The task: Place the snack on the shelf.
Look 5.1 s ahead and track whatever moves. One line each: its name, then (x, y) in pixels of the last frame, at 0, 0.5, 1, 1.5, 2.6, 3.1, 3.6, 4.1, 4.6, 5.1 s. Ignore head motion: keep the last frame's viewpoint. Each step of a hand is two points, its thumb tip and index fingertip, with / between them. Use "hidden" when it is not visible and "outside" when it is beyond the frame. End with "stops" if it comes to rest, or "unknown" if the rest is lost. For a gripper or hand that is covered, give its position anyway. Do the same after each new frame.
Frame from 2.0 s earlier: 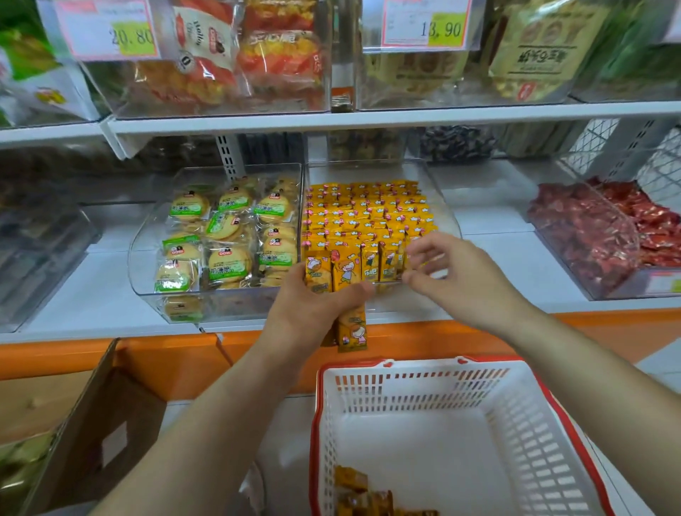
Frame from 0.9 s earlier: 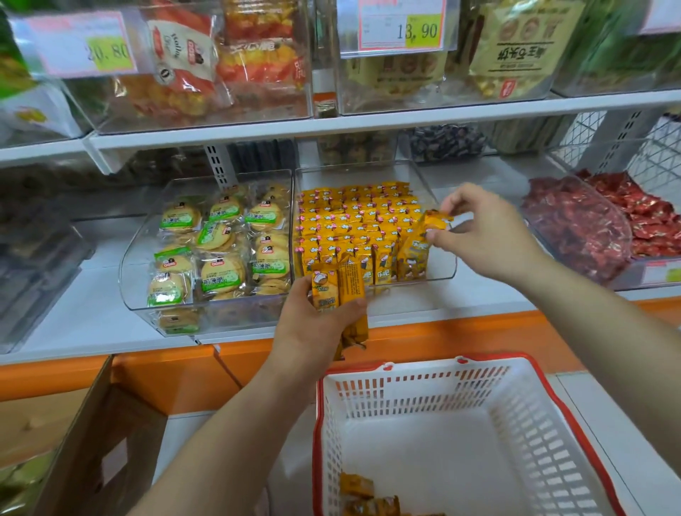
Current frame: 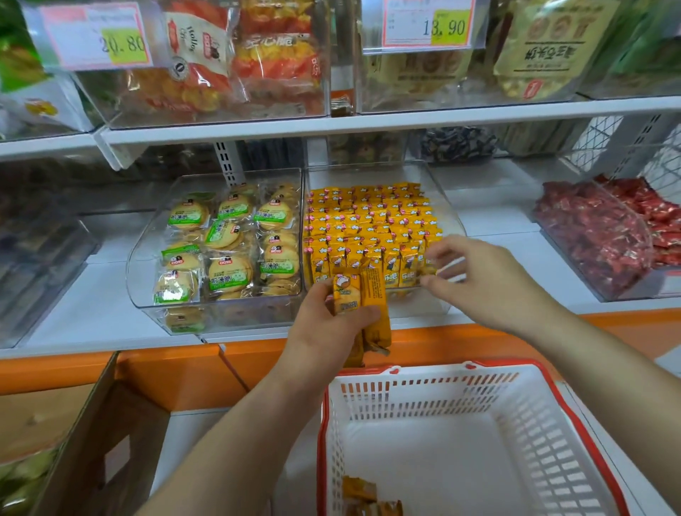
yellow snack packet: (347, 300) (407, 334) (410, 345) (423, 356) (399, 293) (465, 323) (448, 311) (457, 344) (417, 245) (420, 255)
yellow snack packet: (375, 306) (456, 325) (459, 324) (471, 332) (481, 317) (502, 311) (477, 300) (470, 314) (422, 218) (438, 241)
left hand: (379, 300)/(363, 280) (439, 331)/(422, 303) (438, 328)/(427, 317) (453, 345)/(437, 327) (417, 305)/(391, 282) (469, 318)/(455, 284) (441, 284)/(428, 277) (459, 320)/(441, 293) (417, 230)/(402, 222) (431, 236)/(417, 202)
right hand: (419, 279)/(421, 259) (465, 306)/(445, 277) (466, 306)/(459, 276) (477, 298)/(458, 275) (482, 275)/(471, 258) (481, 270)/(482, 257) (474, 292)/(462, 261) (460, 344)/(464, 298) (489, 230)/(488, 202) (435, 285)/(454, 229)

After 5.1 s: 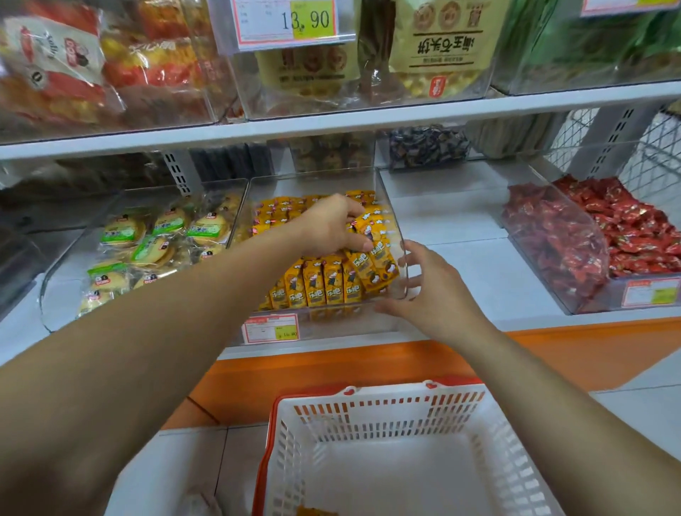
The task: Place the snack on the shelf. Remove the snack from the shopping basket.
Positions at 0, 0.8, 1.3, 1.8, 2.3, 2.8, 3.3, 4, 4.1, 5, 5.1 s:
yellow snack packet: (380, 253) (384, 268) (383, 275) stops
left hand: (370, 248)/(361, 211) (391, 280)/(383, 244) (373, 282)/(371, 254) (371, 271)/(366, 246) (381, 300)/(382, 218) (379, 254)/(372, 212) (395, 488)/(387, 479) outside outside (404, 500)/(381, 489) (397, 491)/(376, 480)
right hand: (368, 303)/(392, 240) (368, 303)/(394, 243) (366, 303)/(388, 247) (369, 302)/(394, 245) (369, 302)/(393, 247) (394, 339)/(407, 293) (448, 487)/(452, 459) outside outside (437, 495)/outside (430, 495)/(439, 515)

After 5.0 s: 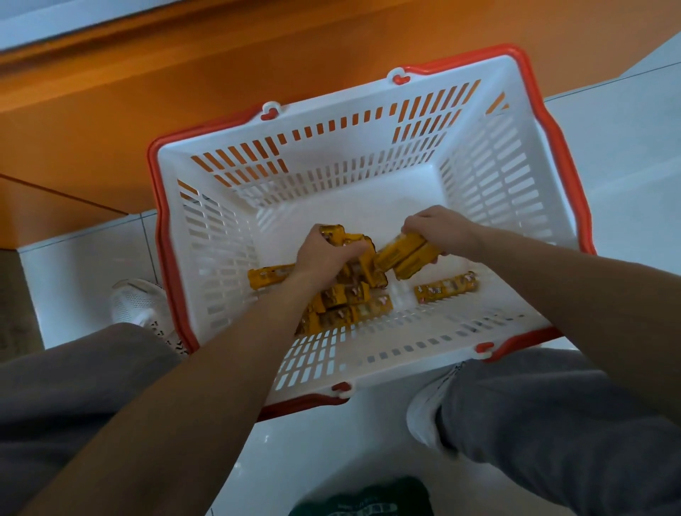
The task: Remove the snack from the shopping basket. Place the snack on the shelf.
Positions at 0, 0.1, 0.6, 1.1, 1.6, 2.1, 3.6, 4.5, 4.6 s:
yellow snack packet: (417, 261) (411, 259) (407, 156) (396, 100) outside hidden outside hidden hidden
yellow snack packet: (399, 250) (392, 250) (384, 219) (461, 37) hidden hidden hidden hidden hidden
yellow snack packet: (367, 261) (363, 262) (356, 228) (357, 44) hidden hidden hidden hidden hidden
yellow snack packet: (334, 236) (326, 228) (329, 184) outside hidden hidden hidden hidden hidden
left hand: (365, 239)/(340, 236) (358, 232)/(333, 229) (372, 166)/(361, 177) unknown
right hand: (403, 226)/(412, 247) (396, 227)/(404, 244) (374, 181)/(370, 152) unknown

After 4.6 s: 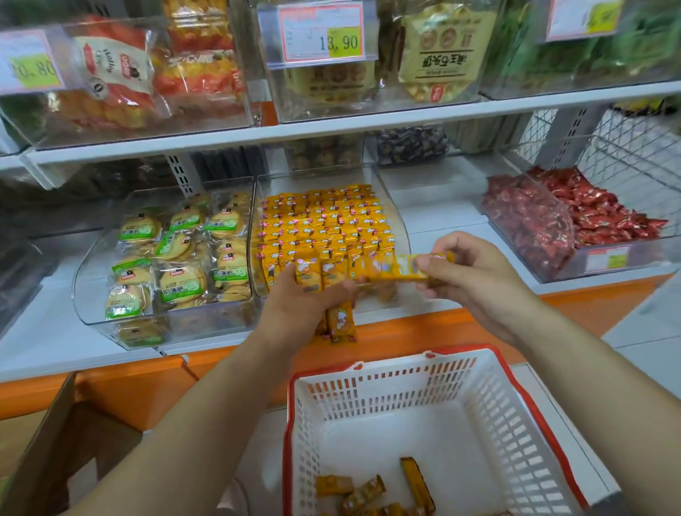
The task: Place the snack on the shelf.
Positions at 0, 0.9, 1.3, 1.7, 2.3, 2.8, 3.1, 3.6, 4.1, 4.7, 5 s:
yellow snack packet: (396, 267) (367, 252) (371, 277) (370, 281) (369, 287) (368, 293) hidden hidden hidden hidden hidden
yellow snack packet: (338, 301) (302, 292) (306, 292) (355, 290) (394, 264) (353, 257) (355, 279) hidden hidden hidden hidden
yellow snack packet: (309, 276) (269, 261) (272, 261) (325, 285) (334, 280) (275, 261) (255, 257) (321, 273) (348, 275) (329, 240) (337, 273)
left hand: (358, 279)/(332, 264) (313, 263)/(300, 253) (315, 262)/(300, 253) (350, 270)/(347, 264) (363, 285)/(356, 277) (295, 257)/(285, 253) (273, 252)/(265, 254) (338, 275)/(311, 260) (357, 278)/(336, 262) (302, 263)/(279, 237) (285, 290)/(258, 276)
right hand: (418, 264)/(432, 261) (363, 252)/(361, 228) (368, 266)/(363, 244) (361, 289)/(359, 264) (404, 251)/(413, 233) (355, 251)/(352, 236) (354, 276)/(352, 262) (365, 278)/(355, 273) (366, 288)/(370, 286) (336, 223)/(336, 208) (335, 270)/(332, 259)

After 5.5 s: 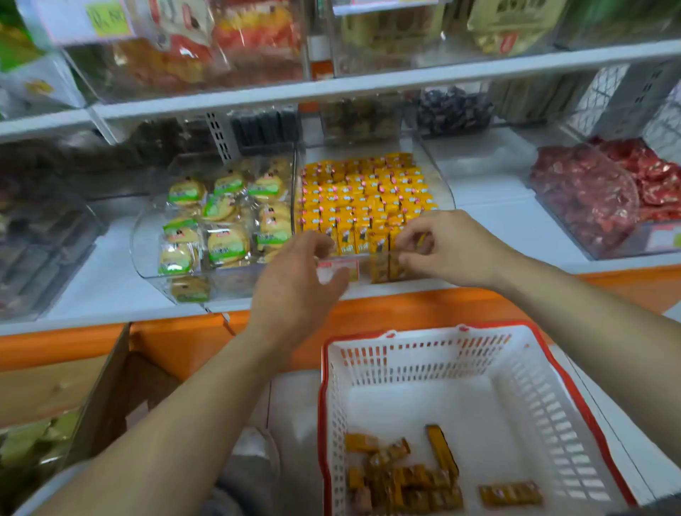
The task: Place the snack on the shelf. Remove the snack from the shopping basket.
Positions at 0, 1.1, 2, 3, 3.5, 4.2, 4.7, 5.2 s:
yellow snack packet: (442, 451) (434, 437) (441, 457) (496, 328) (439, 291) (400, 226) (359, 229) (374, 260)
yellow snack packet: hidden hidden (450, 480) (449, 311) (401, 266) (332, 240) (310, 229) (312, 232)
yellow snack packet: hidden hidden (423, 477) (400, 310) (372, 272) (303, 242) (285, 234) (286, 237)
yellow snack packet: (388, 454) (406, 443) (410, 458) (371, 318) (343, 275) (272, 245) (252, 237) (254, 237)
left hand: (348, 267)/(333, 245) (416, 440)/(409, 438) (425, 478)/(412, 454) (417, 300)/(407, 296) (401, 267)/(382, 251) (326, 230)/(315, 229) (305, 219)/(287, 222) (304, 221)/(283, 224)
right hand: (400, 259)/(399, 253) (430, 442)/(437, 446) (446, 487)/(456, 476) (450, 322)/(435, 309) (426, 248)/(390, 266) (404, 229)/(397, 210) (352, 229)/(351, 201) (362, 242)/(363, 224)

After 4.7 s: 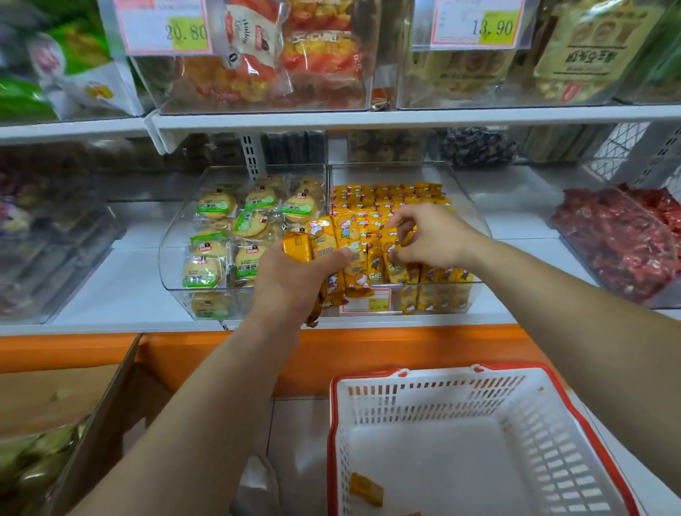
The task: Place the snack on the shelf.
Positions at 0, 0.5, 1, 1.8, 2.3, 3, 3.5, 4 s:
yellow snack packet: (400, 259) (409, 291) hidden hidden hidden hidden hidden hidden
yellow snack packet: (352, 255) (353, 259) (414, 286) (389, 258) hidden hidden hidden hidden
yellow snack packet: (327, 259) (326, 261) (386, 286) (308, 257) (341, 279) (431, 273) (395, 294) (372, 256)
yellow snack packet: (299, 261) (299, 261) (360, 281) (279, 258) (312, 281) (376, 294) (348, 276) (311, 259)
left hand: (351, 246)/(328, 246) (348, 247)/(324, 247) (413, 283)/(397, 270) (326, 242)/(313, 253) (351, 262)/(342, 268) (405, 288)/(401, 274) (372, 267)/(366, 269) (323, 266)/(299, 238)
right hand: (387, 257)/(387, 228) (394, 270)/(394, 251) (430, 258)/(424, 234) (373, 262)/(374, 243) (396, 271)/(396, 258) (447, 249)/(437, 235) (389, 281)/(401, 263) (352, 259)/(356, 233)

